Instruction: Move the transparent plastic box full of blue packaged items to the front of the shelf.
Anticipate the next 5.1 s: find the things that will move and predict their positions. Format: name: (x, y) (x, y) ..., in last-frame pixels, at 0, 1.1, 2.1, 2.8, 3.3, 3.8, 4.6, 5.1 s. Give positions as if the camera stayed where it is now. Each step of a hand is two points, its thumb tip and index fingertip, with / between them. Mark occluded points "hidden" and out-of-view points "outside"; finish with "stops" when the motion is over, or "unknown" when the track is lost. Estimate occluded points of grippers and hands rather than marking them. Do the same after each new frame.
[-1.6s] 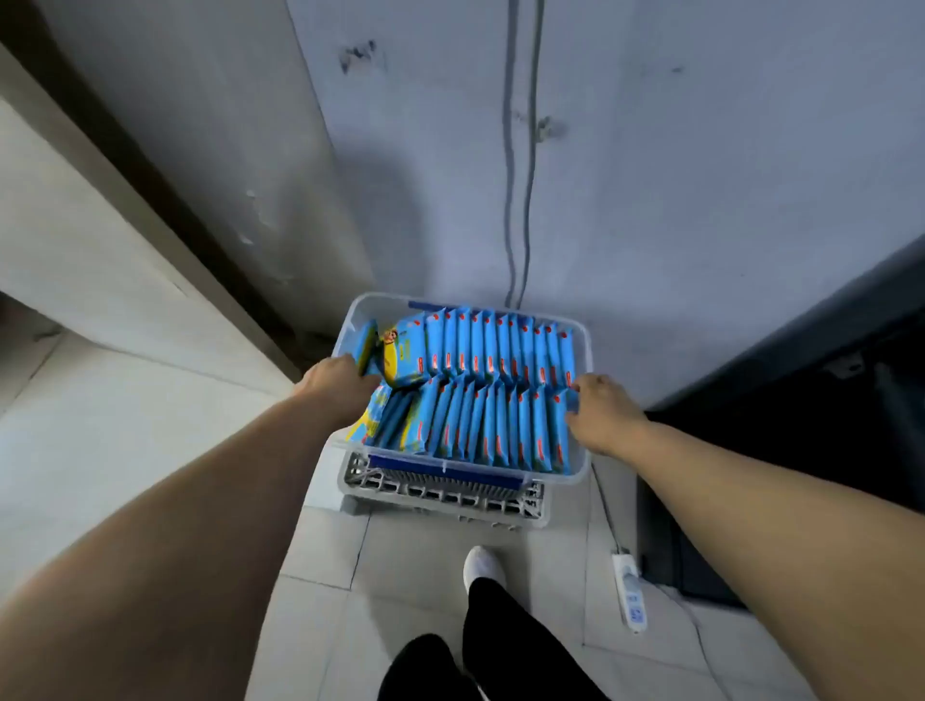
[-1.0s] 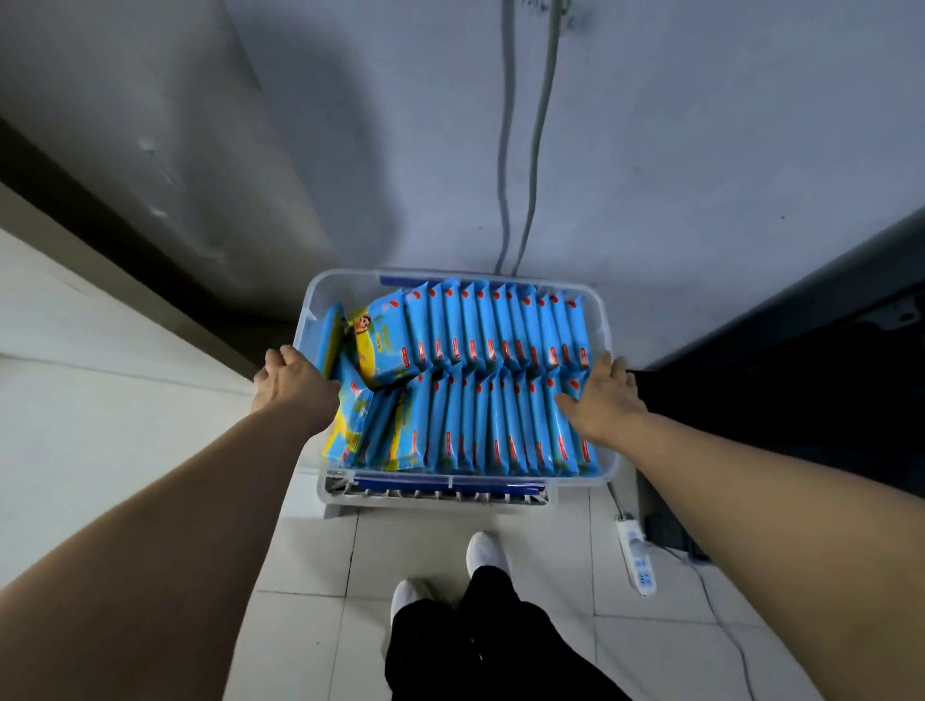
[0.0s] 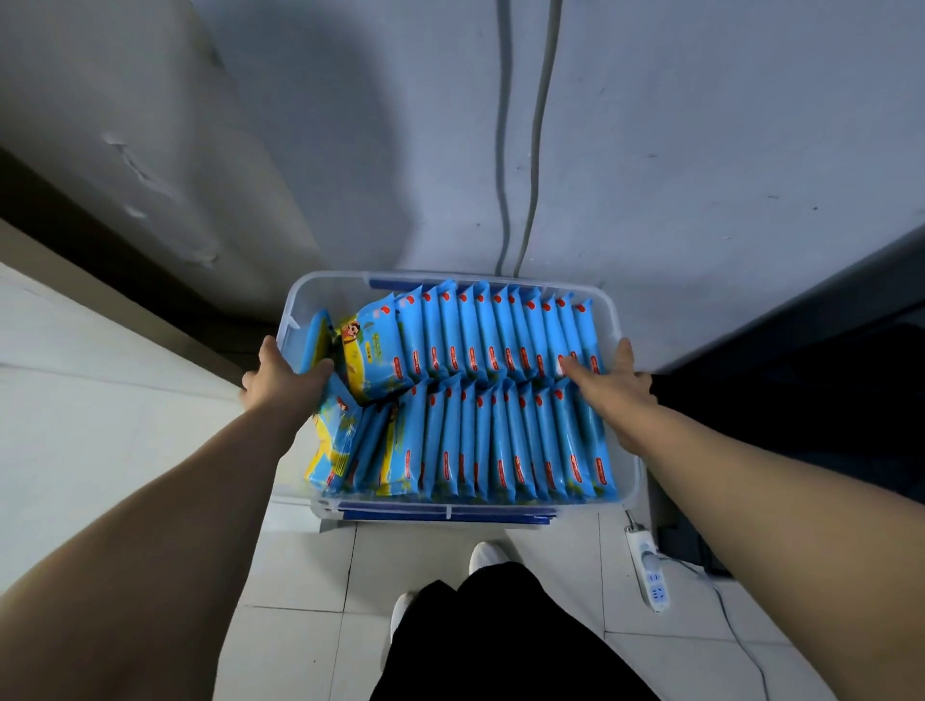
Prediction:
transparent plastic box of blue packs: (457, 393) outside hidden hidden outside outside outside outside
left hand: (327, 358)/(278, 341) outside unknown
right hand: (567, 356)/(629, 337) outside unknown

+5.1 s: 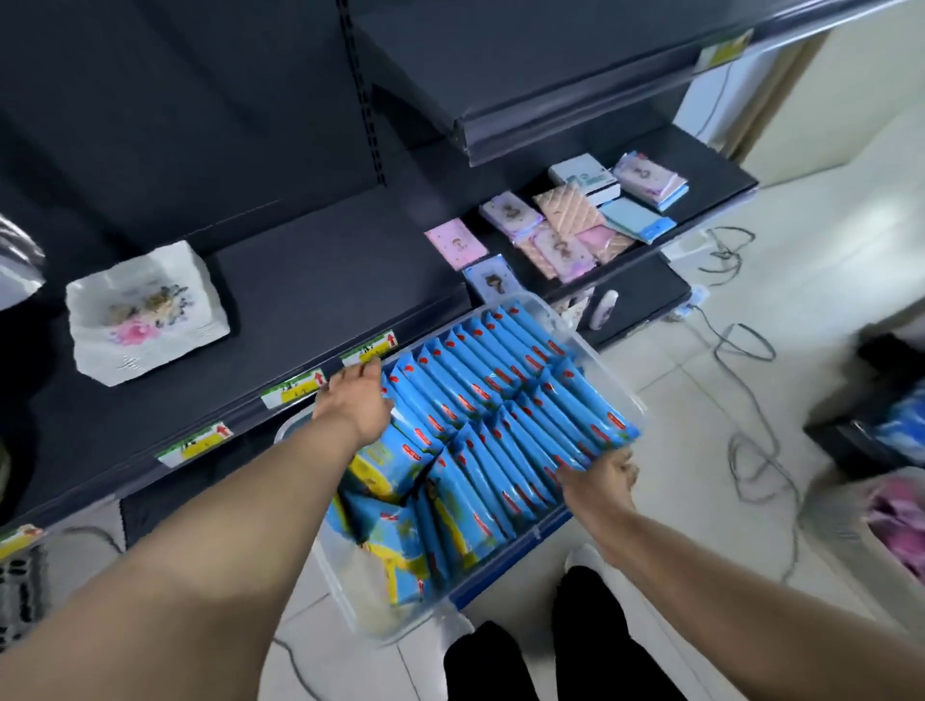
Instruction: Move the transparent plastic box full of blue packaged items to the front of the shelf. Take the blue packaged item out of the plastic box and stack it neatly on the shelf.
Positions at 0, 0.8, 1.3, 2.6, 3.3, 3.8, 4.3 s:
transparent plastic box of blue packs: (462, 460) (463, 472) (477, 495) (467, 462) (464, 448) stops
blue and yellow wipes pack: hidden (384, 481) (424, 576) (470, 554) (492, 560) (482, 564) (490, 535)
blue and yellow wipes pack: hidden (398, 559) (503, 610) (547, 530) (557, 533) (550, 543) (576, 374)
left hand: (389, 394)/(370, 352) (390, 391)/(383, 384) (365, 489)/(356, 488) (365, 533)/(387, 531) (458, 519)/(465, 478) (429, 524)/(437, 503) (484, 464)/(484, 437)
right hand: (553, 465)/(607, 453) (543, 462)/(552, 452) (551, 407)/(543, 398) (524, 403)/(514, 375) (584, 460)/(556, 444) (555, 505)/(538, 496) (600, 373)/(597, 357)

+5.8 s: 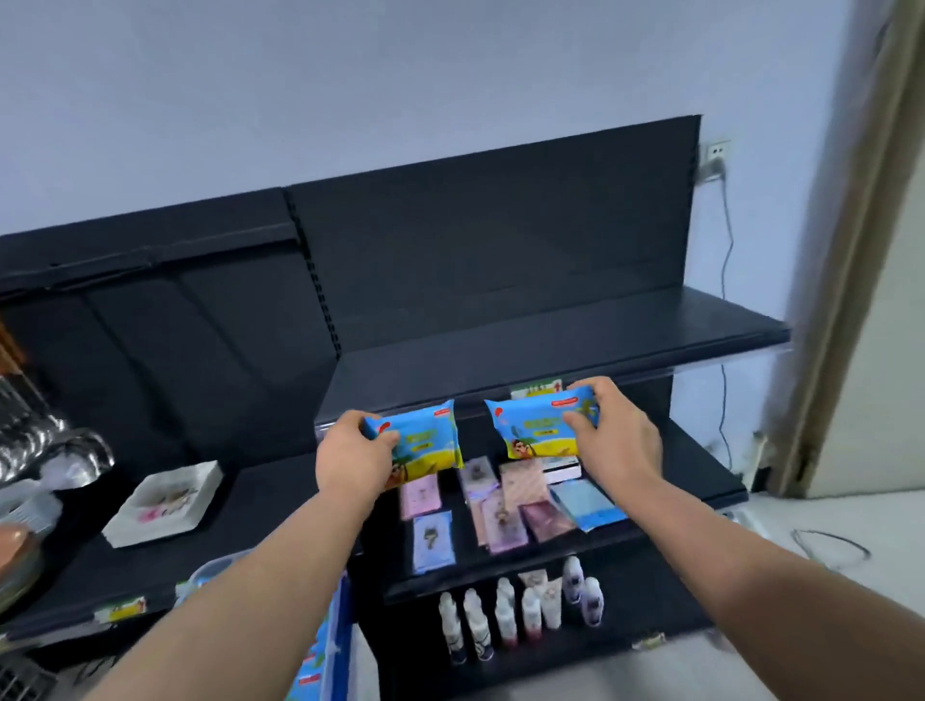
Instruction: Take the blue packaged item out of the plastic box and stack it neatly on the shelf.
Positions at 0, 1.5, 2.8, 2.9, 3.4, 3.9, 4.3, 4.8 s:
blue and yellow wipes pack: (415, 441) (653, 275) (661, 265) (661, 266) (663, 265) (664, 267) (664, 267) hidden
blue and yellow wipes pack: (543, 423) (694, 280) (663, 273) (663, 274) (665, 273) (666, 272) (666, 272) hidden
left hand: (391, 428)/(381, 423) (627, 276)/(628, 272) (651, 272)/(639, 280) (651, 273)/(638, 280) (648, 274)/(627, 276) (619, 289)/(608, 289) (509, 344)/(493, 342) (283, 578)/(265, 554)
right hand: (573, 409)/(577, 392) (714, 277)/(710, 262) (677, 269)/(680, 265) (676, 271)/(681, 266) (687, 272)/(691, 266) (673, 277)/(669, 273) (555, 327)/(546, 320) (400, 460)/(392, 458)

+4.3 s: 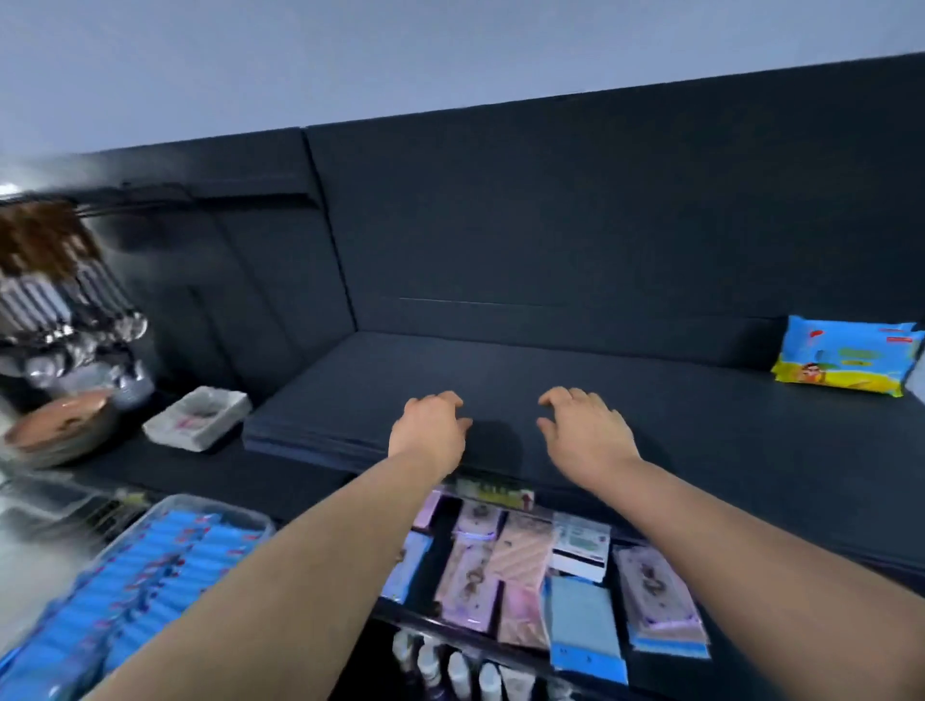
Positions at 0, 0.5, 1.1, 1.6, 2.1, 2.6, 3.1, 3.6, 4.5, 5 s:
blue and yellow wipes pack: hidden hidden hidden hidden hidden (133, 651) (124, 627) (73, 596) (420, 493) (681, 431)
blue and yellow wipes pack: hidden hidden hidden (122, 657) (75, 643) (169, 573) (184, 559) (152, 600) (540, 616) (895, 555)
left hand: (465, 413)/(456, 398) (28, 622)/(58, 573) outside/(26, 605) outside outside/(4, 647) (78, 640)/(122, 609) (80, 625)/(96, 609) (43, 586)/(50, 564) (382, 456)/(381, 444) (620, 390)/(628, 382)
right hand: (543, 411)/(544, 393) (238, 526)/(243, 514) (176, 579)/(165, 588) (134, 658)/(136, 646) (86, 638)/(109, 619) (200, 574)/(199, 555) (212, 562)/(210, 536) (182, 611)/(183, 571) (619, 648)/(599, 595) outside

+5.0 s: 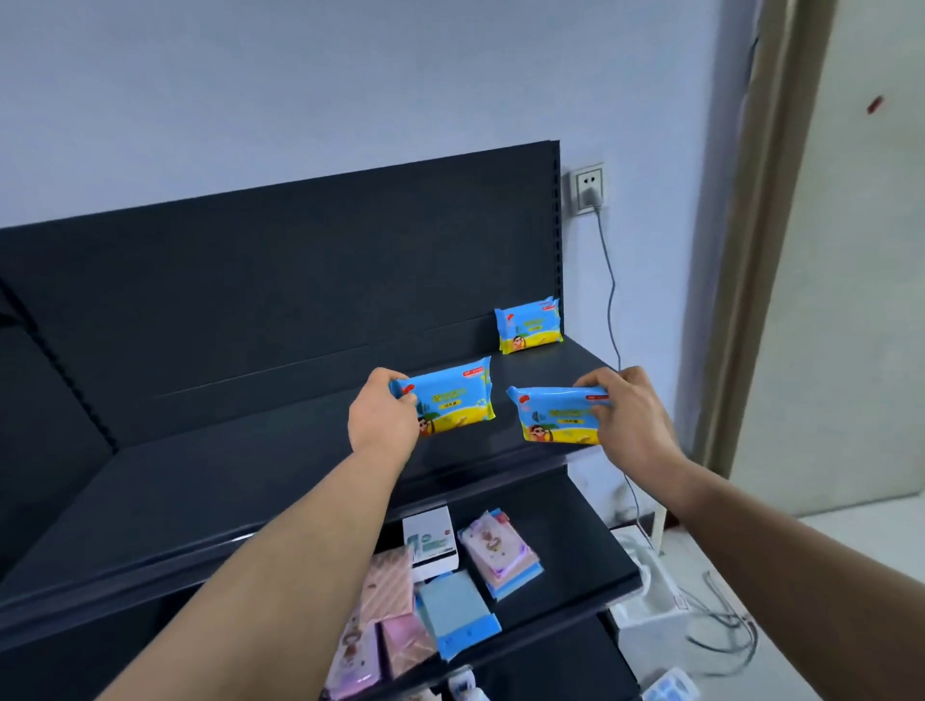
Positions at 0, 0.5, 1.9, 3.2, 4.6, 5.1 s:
blue and yellow wipes pack: (447, 399) (494, 346) (532, 325) hidden hidden hidden
blue and yellow wipes pack: (559, 415) (559, 357) (538, 331) hidden hidden hidden
left hand: (400, 388)/(403, 381) (464, 332)/(467, 328) (539, 347)/(508, 330) (262, 479)/(254, 474) outside outside
right hand: (607, 405)/(580, 385) (590, 347)/(570, 335) (557, 339)/(565, 296) (329, 437)/(314, 432) outside outside

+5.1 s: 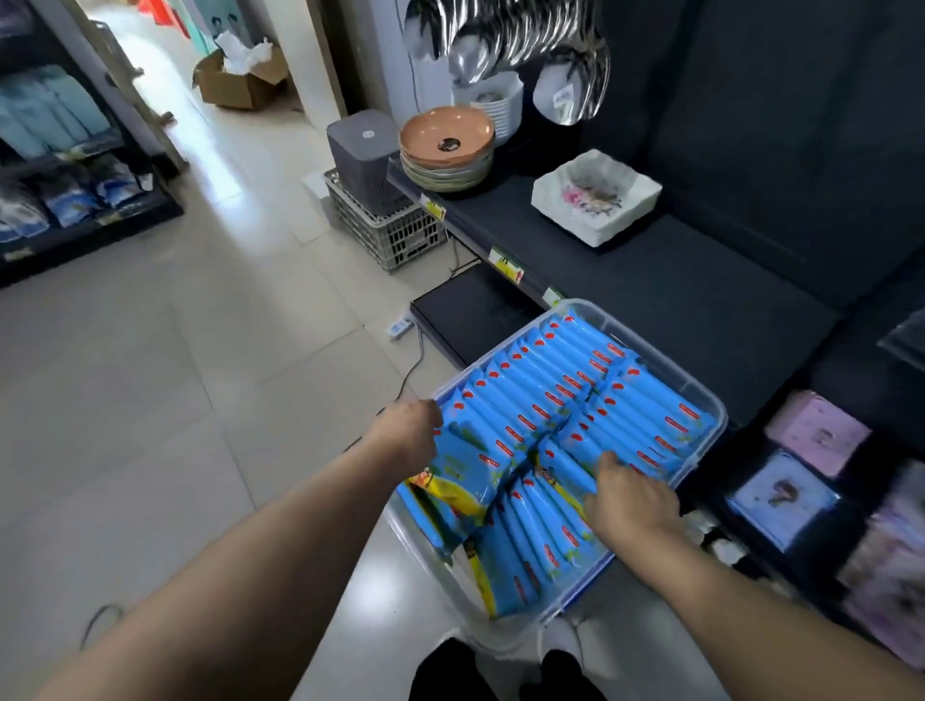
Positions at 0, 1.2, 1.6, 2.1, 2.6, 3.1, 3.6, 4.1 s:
blue and yellow wipes pack: (457, 471) (468, 475) (589, 444) outside hidden hidden hidden hidden
blue and yellow wipes pack: (569, 478) (575, 467) (725, 562) outside hidden hidden hidden hidden
left hand: (418, 435)/(438, 420) (444, 434)/(458, 427) (571, 406)/(579, 399) outside unknown
right hand: (592, 485)/(605, 466) (608, 472)/(613, 444) (785, 597)/(778, 559) outside unknown

